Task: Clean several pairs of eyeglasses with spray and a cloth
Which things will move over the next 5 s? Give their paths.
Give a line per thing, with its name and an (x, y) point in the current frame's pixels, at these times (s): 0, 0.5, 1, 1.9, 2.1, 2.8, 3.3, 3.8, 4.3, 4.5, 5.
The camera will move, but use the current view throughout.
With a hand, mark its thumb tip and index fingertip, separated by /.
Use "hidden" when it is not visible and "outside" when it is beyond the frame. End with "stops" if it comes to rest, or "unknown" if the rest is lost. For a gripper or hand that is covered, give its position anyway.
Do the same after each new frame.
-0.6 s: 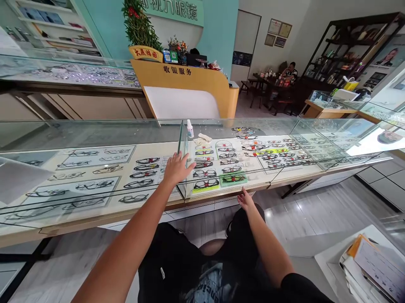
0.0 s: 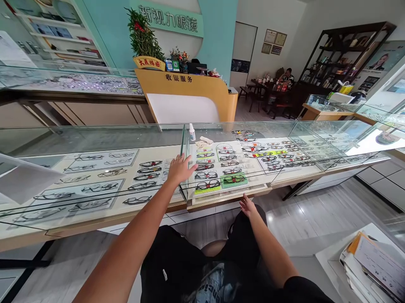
thin-framed eyeglasses with red tag: (254, 155) (254, 155) (256, 156) (259, 168) (258, 177) (258, 191) (256, 175) (252, 176) stops
left hand: (197, 164)/(190, 156) (196, 165)/(189, 157) (196, 165)/(189, 157) (195, 164)/(188, 156) (200, 168)/(199, 161) (219, 205)/(217, 182) (198, 175)/(191, 163) (197, 173)/(190, 163) stops
right hand: (242, 192)/(243, 197) (243, 216)/(244, 219) (262, 154)/(262, 156) (261, 162)/(258, 163) (261, 173)/(258, 174) (263, 191)/(260, 188) (256, 172)/(258, 171) (256, 171)/(254, 171) (255, 174)/(255, 173) (256, 175)/(256, 175) (256, 180)/(255, 177)

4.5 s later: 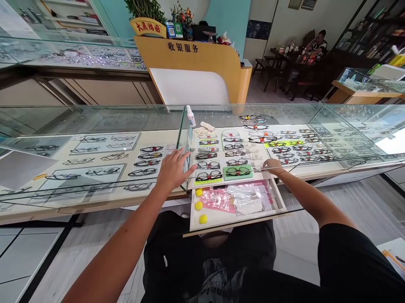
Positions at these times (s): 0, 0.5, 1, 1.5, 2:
right hand: (264, 168)/(263, 167) (263, 175)/(262, 171) (261, 134)/(262, 134) (251, 116)/(250, 114) (247, 114)/(247, 115)

